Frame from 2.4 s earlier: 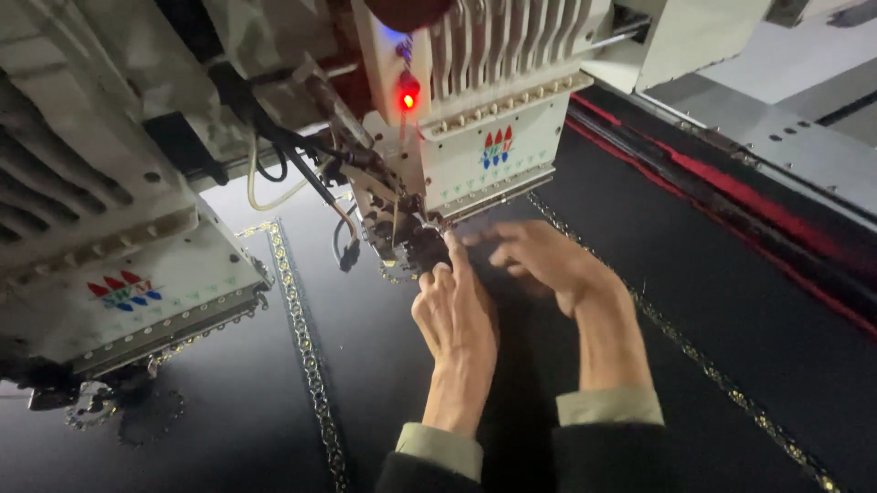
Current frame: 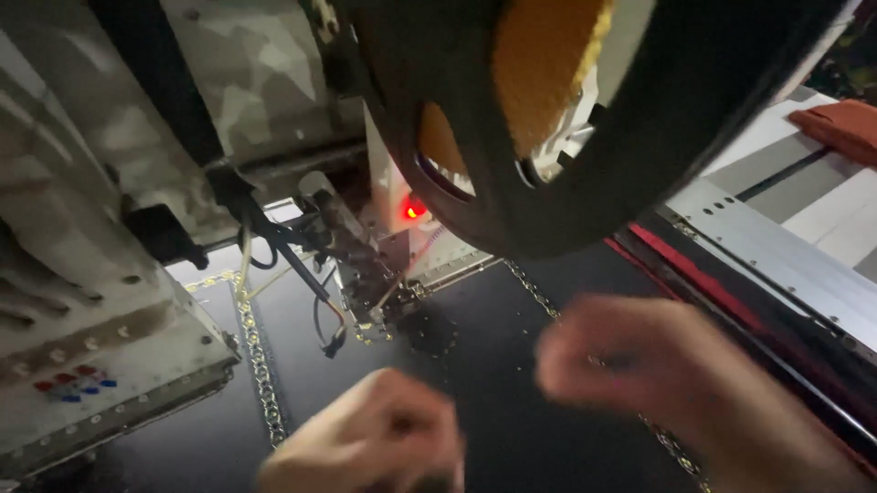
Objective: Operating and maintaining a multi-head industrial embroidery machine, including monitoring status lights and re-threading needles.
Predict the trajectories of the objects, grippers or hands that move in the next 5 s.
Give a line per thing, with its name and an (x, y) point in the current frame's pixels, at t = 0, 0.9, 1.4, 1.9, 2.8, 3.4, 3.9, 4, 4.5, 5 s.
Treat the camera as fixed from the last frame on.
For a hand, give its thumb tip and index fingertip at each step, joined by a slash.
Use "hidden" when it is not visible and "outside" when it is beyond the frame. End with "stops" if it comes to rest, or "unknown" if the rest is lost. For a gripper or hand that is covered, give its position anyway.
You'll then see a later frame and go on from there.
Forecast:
thin needle thread: (500, 390) (426, 303) (427, 304) (427, 303) (427, 300) (430, 294) (426, 299) (412, 316) (395, 351) (420, 318)
left hand: (473, 414)/(451, 461) (417, 320)/(420, 290) (415, 324)/(421, 293) (417, 326)/(421, 294) (417, 324)/(421, 294) (421, 307)/(426, 308) (421, 312)/(413, 311) (400, 342)/(401, 337) (340, 366)/(340, 365) (395, 332)/(401, 312)
right hand: (552, 403)/(569, 394) (433, 308)/(431, 310) (434, 311)/(435, 313) (435, 307)/(435, 308) (431, 300)/(436, 306) (436, 296)/(442, 290) (437, 303)/(445, 299) (430, 313)/(438, 312) (431, 343)/(433, 345) (435, 323)/(450, 333)

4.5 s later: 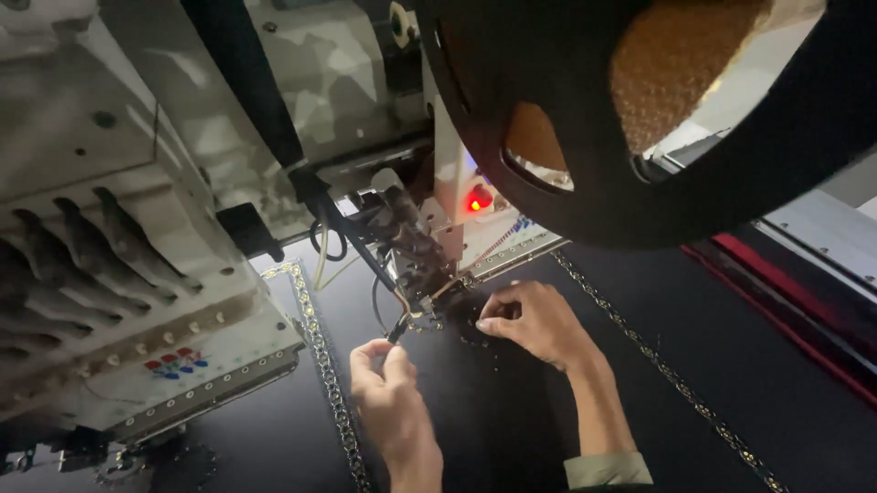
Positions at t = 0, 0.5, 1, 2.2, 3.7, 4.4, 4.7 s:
thin needle thread: (445, 333) (468, 302) (474, 291) (463, 329) (511, 274) hidden hidden
left hand: (395, 346)/(394, 346) (445, 316)/(450, 296) (459, 298)/(462, 283) (380, 347)/(374, 352) (504, 263)/(514, 269) (483, 438)/(497, 455) outside
right hand: (479, 326)/(480, 328) (483, 307)/(497, 316) (485, 300)/(489, 298) (484, 328)/(485, 333) (526, 271)/(508, 270) (508, 361)/(510, 328) outside

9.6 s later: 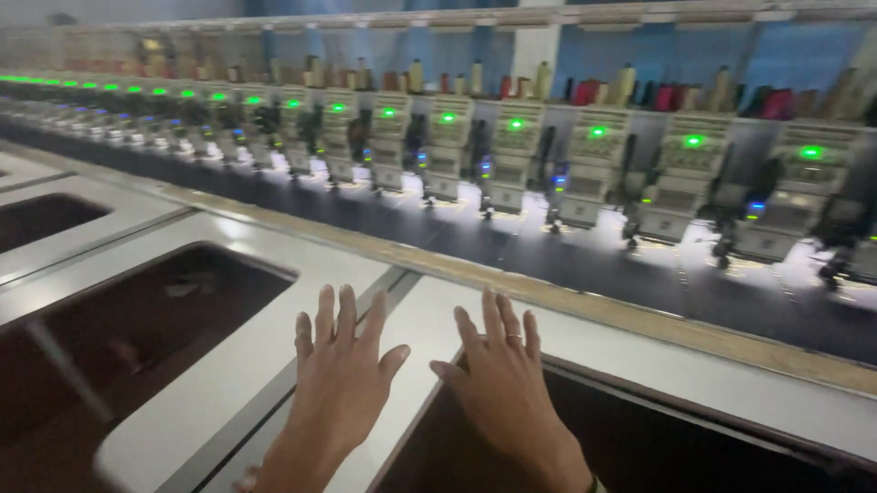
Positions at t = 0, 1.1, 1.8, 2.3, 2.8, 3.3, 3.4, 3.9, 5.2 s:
loose gold thread scrap: hidden (780, 337) (780, 337) (780, 337) (780, 337) (767, 331) (771, 329) (775, 324) (708, 295)
left hand: (405, 347)/(381, 295) (683, 320)/(680, 285) (757, 315)/(755, 292) (796, 348)/(787, 336) (750, 361)/(742, 351) (758, 341)/(758, 340) (754, 334)/(759, 337) (779, 338)/(781, 340) (706, 316)/(709, 318)
right hand: (434, 366)/(458, 311) (702, 313)/(733, 286) (776, 324)/(809, 304) (832, 361)/(851, 341) (805, 355)/(810, 348) (797, 359)/(793, 359) (800, 351)/(796, 354) (829, 362)/(829, 365) (808, 356)/(810, 361)

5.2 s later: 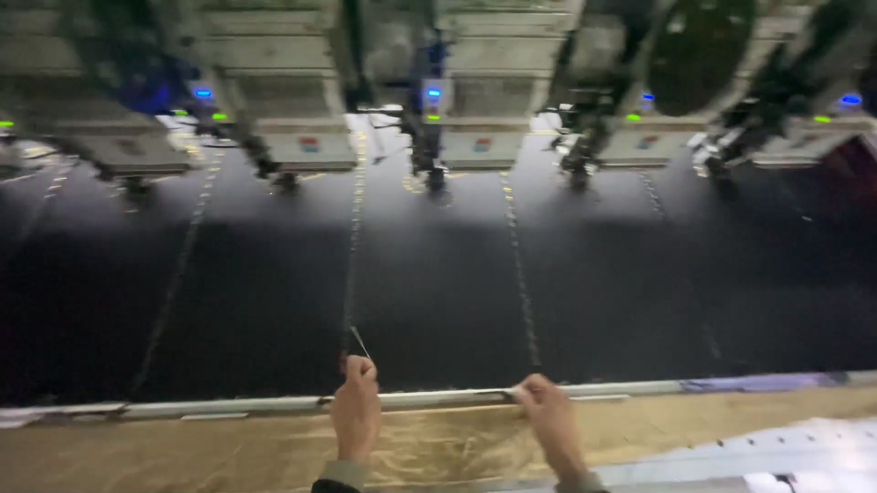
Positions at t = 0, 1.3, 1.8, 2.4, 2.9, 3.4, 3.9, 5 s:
loose gold thread scrap: (360, 342) (354, 387) hidden hidden hidden hidden hidden hidden
thin loose thread scrap: hidden hidden hidden hidden hidden hidden (779, 356) (755, 389)
left hand: (368, 378)/(373, 378) (358, 378)/(349, 381) unknown
right hand: (520, 390)/(522, 398) (351, 385)/(360, 412) unknown

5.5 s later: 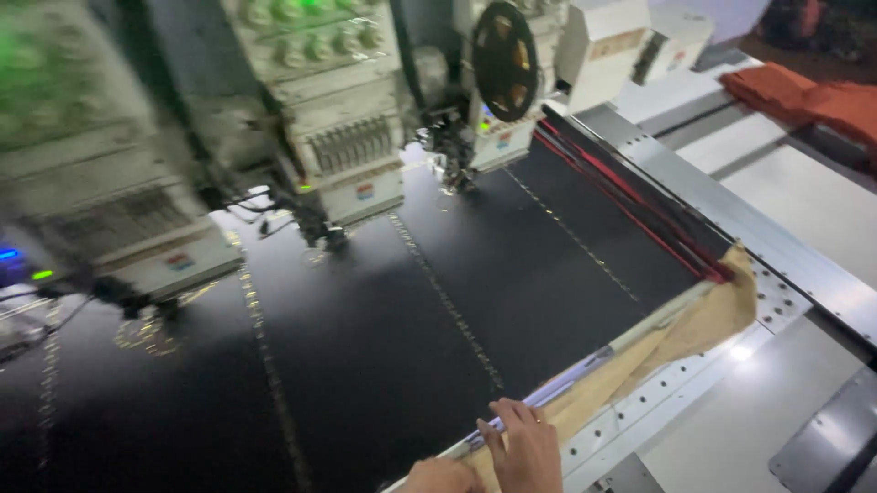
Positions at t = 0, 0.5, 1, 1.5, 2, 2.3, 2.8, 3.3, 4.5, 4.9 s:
left hand: (479, 464)/(480, 454) (384, 467)/(363, 413) outside outside outside outside outside outside unknown
right hand: (483, 422)/(491, 407) (396, 462)/(419, 420) outside/(272, 492) outside outside outside outside outside unknown

